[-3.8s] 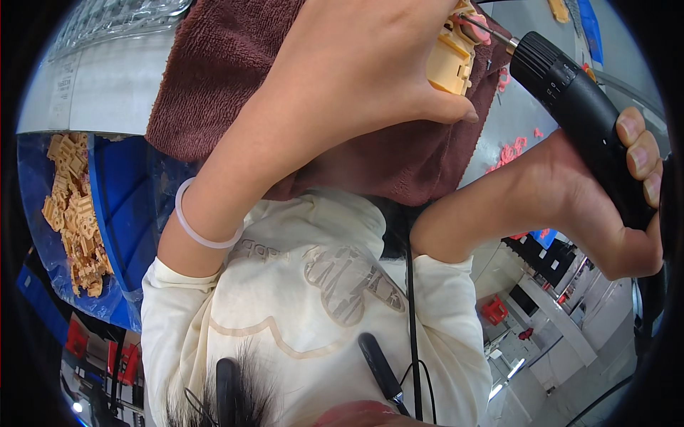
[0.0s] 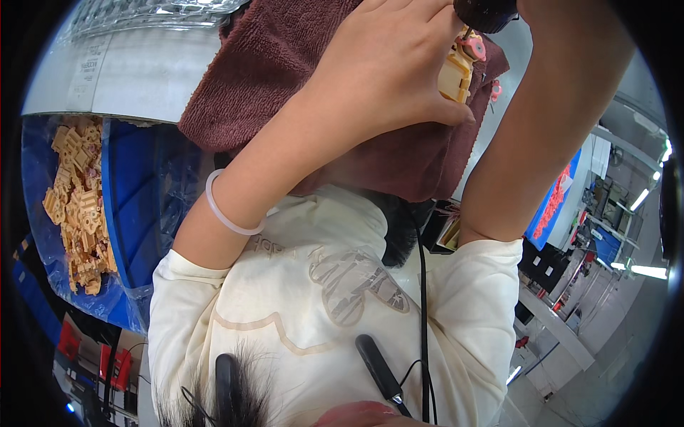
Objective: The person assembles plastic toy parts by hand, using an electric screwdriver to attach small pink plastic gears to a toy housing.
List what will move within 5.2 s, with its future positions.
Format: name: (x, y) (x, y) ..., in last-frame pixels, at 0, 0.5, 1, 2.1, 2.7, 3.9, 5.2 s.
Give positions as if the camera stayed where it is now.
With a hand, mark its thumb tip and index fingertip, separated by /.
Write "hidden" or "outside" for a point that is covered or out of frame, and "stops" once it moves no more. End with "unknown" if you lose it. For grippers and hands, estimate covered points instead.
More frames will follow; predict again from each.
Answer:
black electric screwdriver: (486, 13) (586, 80) (572, 88) (567, 111) (566, 112) (570, 131) (563, 134)
yellow toy housing with pink gear: (458, 70) (410, 128) (452, 67) (448, 69) (449, 69) (447, 67) (436, 44)
left hand: (465, 109)/(449, 21) (408, 170)/(432, 55) (460, 103)/(471, 2) (455, 90)/(464, 8) (456, 90)/(467, 16) (464, 87)/(482, 30) (181, 232)/(169, 222)

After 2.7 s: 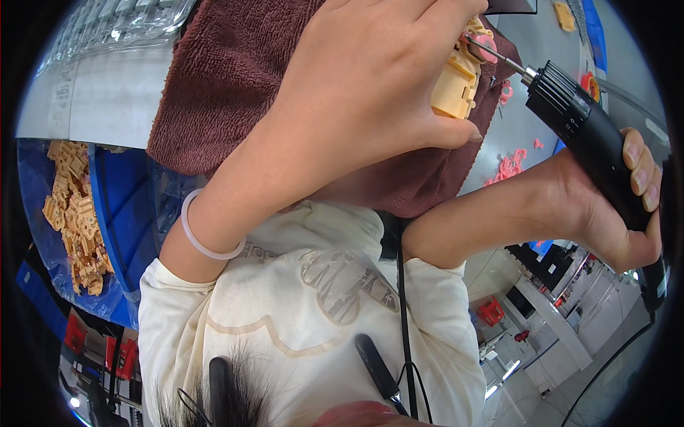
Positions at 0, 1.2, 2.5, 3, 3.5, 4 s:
black electric screwdriver: (596, 144) (593, 158) (585, 160) (561, 151) (516, 136) (509, 131)
yellow toy housing with pink gear: (460, 75) (460, 70) (450, 39) stops
brown towel: (246, 85) (246, 85) (246, 85) (323, 89) (315, 76) (324, 69)
left hand: (467, 103)/(486, 10) (477, 99)/(504, 30) (169, 245)/(157, 236) (226, 153)/(198, 113) (270, 149)/(265, 122) (286, 120)/(294, 101)
right hand: (656, 215)/(643, 203) (653, 235)/(640, 217) (648, 204)/(642, 170) (643, 190)/(635, 150) (641, 170)/(631, 102) (621, 156)/(621, 108)

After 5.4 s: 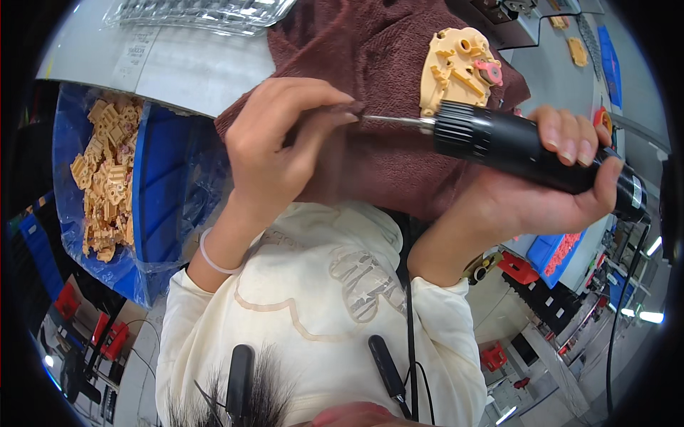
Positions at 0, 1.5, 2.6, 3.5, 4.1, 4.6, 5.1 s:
black electric screwdriver: (529, 152) (575, 269) (598, 178) (620, 205) (603, 204) hidden (592, 17)
yellow toy housing with pink gear: (460, 73) (460, 73) (460, 73) (460, 73) (460, 73) (498, 65) (483, 59)
brown towel: (374, 96) (394, 144) (351, 54) stops
left hand: (333, 115)/(335, 96) (513, 109)/(517, 105) (369, 121)/(350, 125) (614, 232)/(640, 186) (575, 191)/(608, 163) (489, 84)/(500, 61) (477, 96)/(500, 69)
right hand: (616, 176)/(605, 141) (598, 280)/(609, 260) (599, 159)/(611, 136) (568, 150)/(601, 153) (561, 149)/(598, 158) unknown

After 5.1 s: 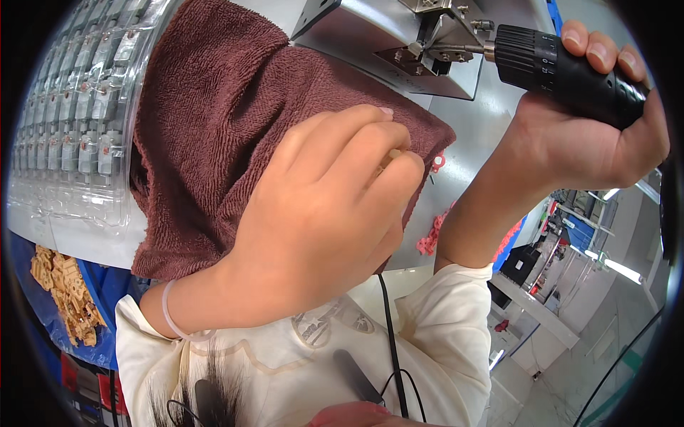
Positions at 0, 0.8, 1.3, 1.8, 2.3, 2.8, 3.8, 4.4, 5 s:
black electric screwdriver: (582, 81) (572, 79) (596, 191) (549, 241) (540, 247) (532, 248) (573, 70) (599, 103) (594, 247)
yellow toy housing with pink gear: (387, 162) (398, 179) (405, 190) (403, 189) (405, 191) hidden hidden hidden (370, 190)
small silver screw: hidden hidden (451, 140) (416, 183) (413, 186) (411, 184) hidden hidden hidden
left hand: (381, 195)/(411, 168) (379, 193)/(403, 167) (379, 186)/(401, 169) (372, 185)/(400, 169) (373, 183)/(398, 170) (373, 182)/(396, 171) (383, 185)/(404, 167) (389, 189)/(406, 169) (400, 214)/(403, 189)

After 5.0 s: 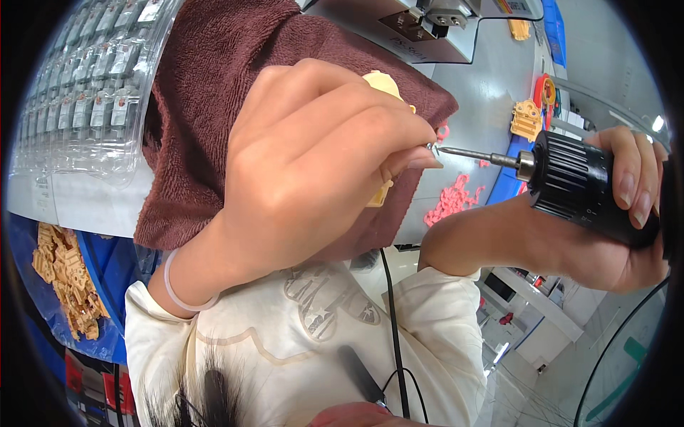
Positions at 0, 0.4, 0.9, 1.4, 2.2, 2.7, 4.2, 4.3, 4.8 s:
black electric screwdriver: (604, 192) (593, 193) (596, 193) (583, 195) (550, 162) (543, 182) (555, 229) (543, 215) (520, 205)
yellow toy housing with pink gear: (385, 133) (385, 133) (385, 133) (385, 133) (390, 156) (389, 162) (348, 214) (153, 248) hidden
small silver screw: (433, 147) (423, 158) (425, 152) (412, 150) hidden hidden hidden hidden hidden
left hand: (414, 158)/(417, 130) (398, 168)/(413, 140) (397, 161)/(410, 137) (395, 169)/(409, 122) (373, 187)/(419, 90) (374, 183)/(412, 92) (337, 224)/(355, 155) (203, 269)/(87, 196) (95, 316)/(55, 292)
right hand: (650, 268)/(650, 230) (646, 280)/(646, 243) (647, 282)/(644, 235) (646, 289)/(644, 229) (635, 232)/(620, 176) (634, 255)/(611, 209) (575, 231)/(589, 183) (559, 208)/(568, 168) (518, 201)/(539, 167)

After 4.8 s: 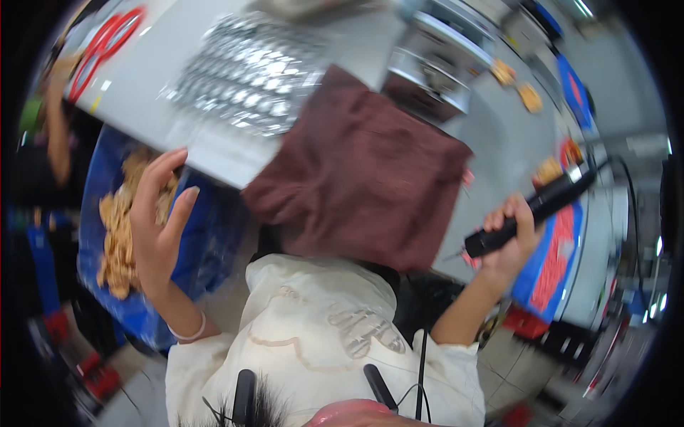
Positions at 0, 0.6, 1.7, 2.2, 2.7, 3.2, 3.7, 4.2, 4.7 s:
black electric screwdriver: (529, 211) (527, 271) (490, 207) (479, 191) (468, 186) (462, 196) (403, 156) (386, 161) (425, 125)
yellow toy housing with pink gear: (548, 171) (508, 137) (348, 129) (333, 131) (324, 120) (326, 121) (326, 115) stops
left hand: (194, 192)/(184, 157) (515, 140)/(519, 119) (336, 122)/(343, 113) (310, 114)/(330, 116) (324, 142)/(319, 105) (337, 150)/(327, 102) (383, 156)/(396, 126) (383, 148)/(388, 130) (321, 120)/(327, 88)
right hand: (519, 201)/(539, 179) (512, 262)/(536, 251) (494, 197)/(508, 174) (484, 180)/(496, 156) (477, 173)/(486, 148) (477, 177)/(483, 154) (376, 183)/(409, 157) (354, 192)/(384, 164) (413, 112)/(452, 83)

